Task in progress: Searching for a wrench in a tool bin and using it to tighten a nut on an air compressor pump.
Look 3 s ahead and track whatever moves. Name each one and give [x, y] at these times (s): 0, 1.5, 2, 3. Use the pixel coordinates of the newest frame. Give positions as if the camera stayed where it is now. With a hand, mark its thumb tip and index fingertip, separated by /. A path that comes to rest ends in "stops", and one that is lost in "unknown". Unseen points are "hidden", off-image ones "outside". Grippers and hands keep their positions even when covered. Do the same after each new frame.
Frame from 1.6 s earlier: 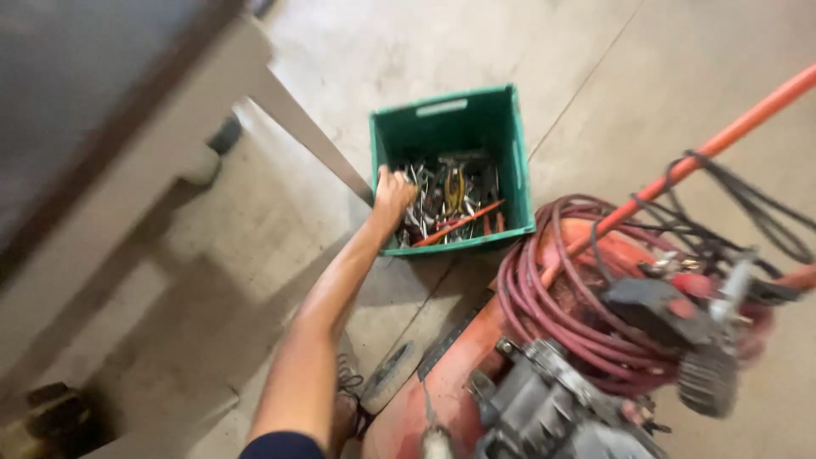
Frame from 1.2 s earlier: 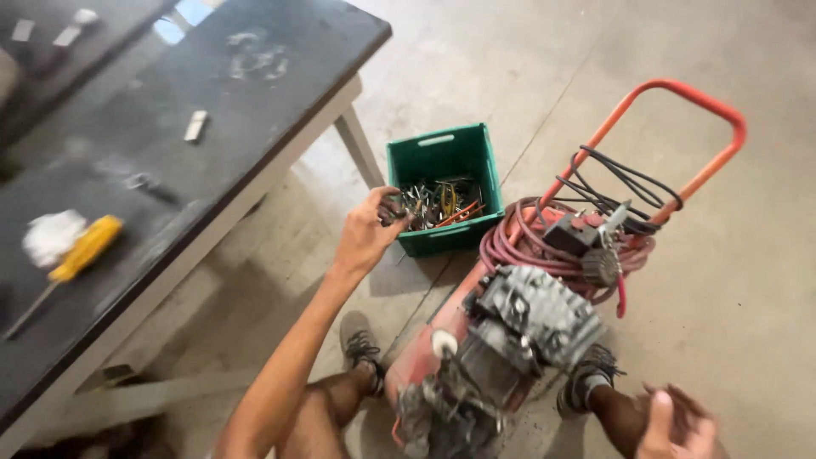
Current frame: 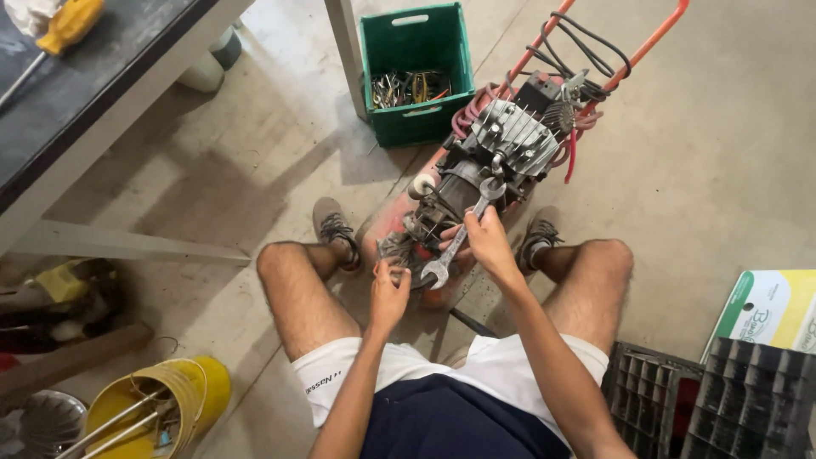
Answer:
large double open-end wrench: [463, 233] [528, 251] [510, 267] [519, 234]
left hand: [408, 273]/[399, 262] [440, 277]/[468, 276] [512, 232]/[512, 234] [443, 295]/[450, 294]
right hand: [449, 217]/[449, 217] [550, 234]/[546, 236] [521, 300]/[525, 270] [510, 211]/[502, 222]

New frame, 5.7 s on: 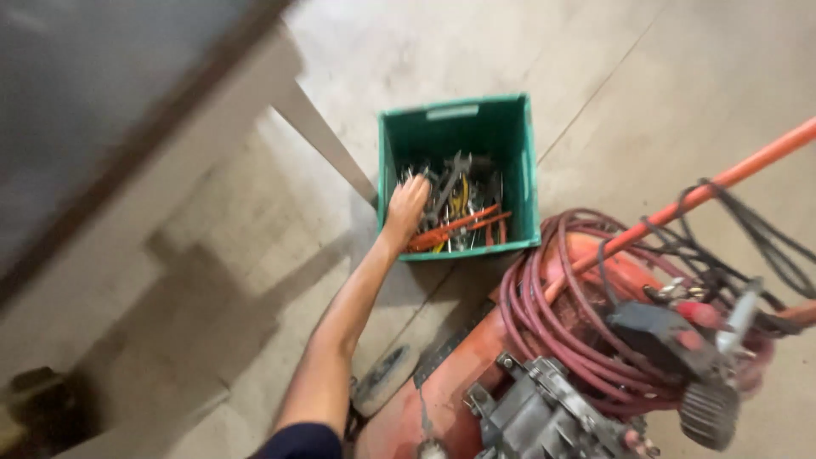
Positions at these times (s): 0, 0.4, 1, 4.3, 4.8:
small silver open-end wrench: hidden [317, 247] outside hidden hidden
left hand: [420, 194]/[426, 181] [306, 278]/[316, 298] outside [442, 228]/[444, 225] [465, 189]/[471, 187]

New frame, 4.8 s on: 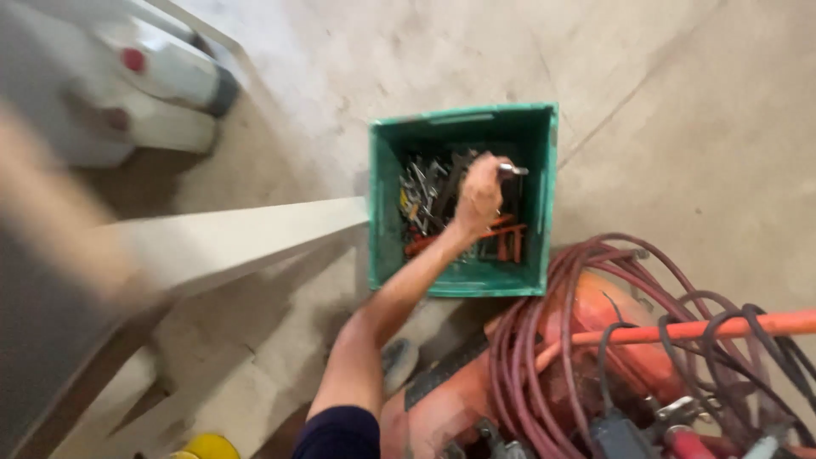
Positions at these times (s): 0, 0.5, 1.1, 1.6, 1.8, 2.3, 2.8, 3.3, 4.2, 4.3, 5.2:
long shiny combination wrench: [507, 171] outside outside outside outside outside outside outside outside outside outside
green plastic tool crate: [462, 201] [462, 201] [462, 201] [462, 201] [462, 201] [462, 201] [462, 201] [462, 201] [462, 201] [462, 201] [438, 208]
left hand: [501, 168]/[509, 166] outside outside outside outside outside outside outside [433, 355]/[443, 354] [462, 311]/[463, 308] [437, 253]/[446, 251]

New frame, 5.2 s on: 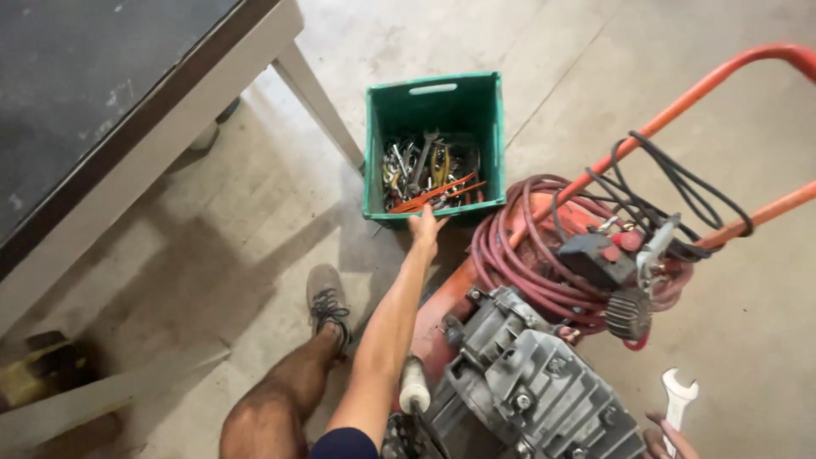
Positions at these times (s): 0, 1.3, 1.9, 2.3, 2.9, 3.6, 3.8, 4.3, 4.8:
long shiny combination wrench: [672, 427] [578, 407] [439, 177] [442, 170] [448, 161] stops
green plastic tool crate: [433, 149] [458, 132] [458, 132] [452, 162] [428, 162] [471, 127] [496, 118] [533, 107] [619, 38]
left hand: [428, 206]/[435, 206] outside/[528, 424] [435, 200]/[423, 205] [430, 222]/[424, 221] [429, 251]/[417, 250] [457, 186]/[432, 184] [473, 159]/[447, 156] [511, 186]/[472, 182] [569, 250]/[516, 252]
right hand: [666, 423]/[648, 410] [579, 380]/[552, 344] [747, 243]/[725, 239] unknown

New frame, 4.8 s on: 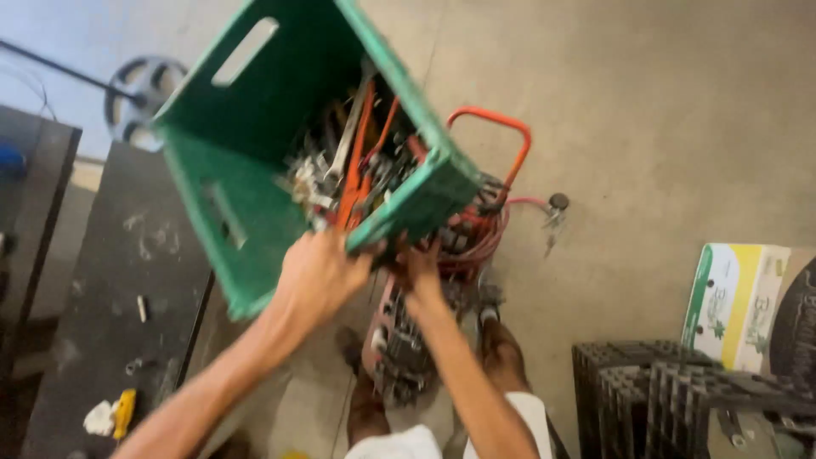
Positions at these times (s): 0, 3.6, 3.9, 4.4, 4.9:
green plastic tool crate: [319, 153] [288, 355] [288, 366] [296, 364] [296, 364]
left hand: [375, 263]/[355, 274] [348, 373]/[343, 366] [347, 387]/[351, 383] [334, 346]/[332, 343] [322, 338]/[325, 339]
right hand: [406, 249]/[415, 244] outside/[456, 455] [425, 434]/[418, 421] outside/[398, 458] [387, 452]/[383, 449]

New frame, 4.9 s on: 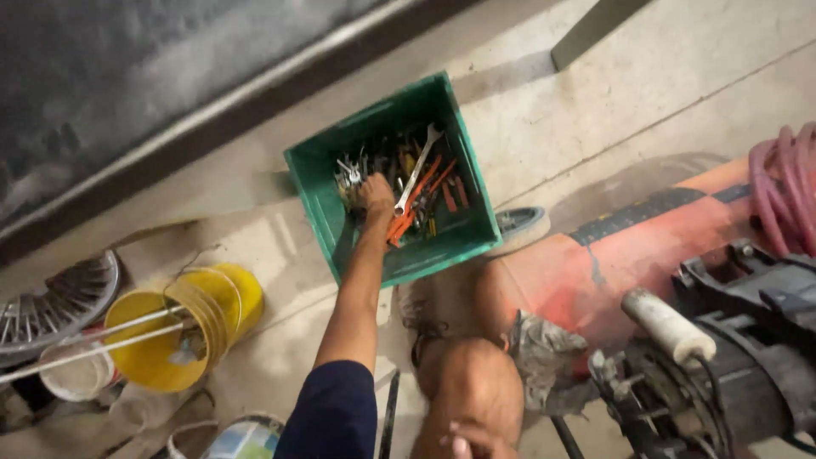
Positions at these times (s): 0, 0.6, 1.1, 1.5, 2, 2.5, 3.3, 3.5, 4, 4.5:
gray double open-end wrench: hidden [364, 346] outside outside outside outside outside outside outside outside
left hand: [379, 184]/[379, 188] [379, 364]/[396, 314] outside outside outside outside outside outside outside outside
right hand: [463, 433]/[461, 426] [456, 440]/[403, 426] outside outside outside outside outside outside outside outside

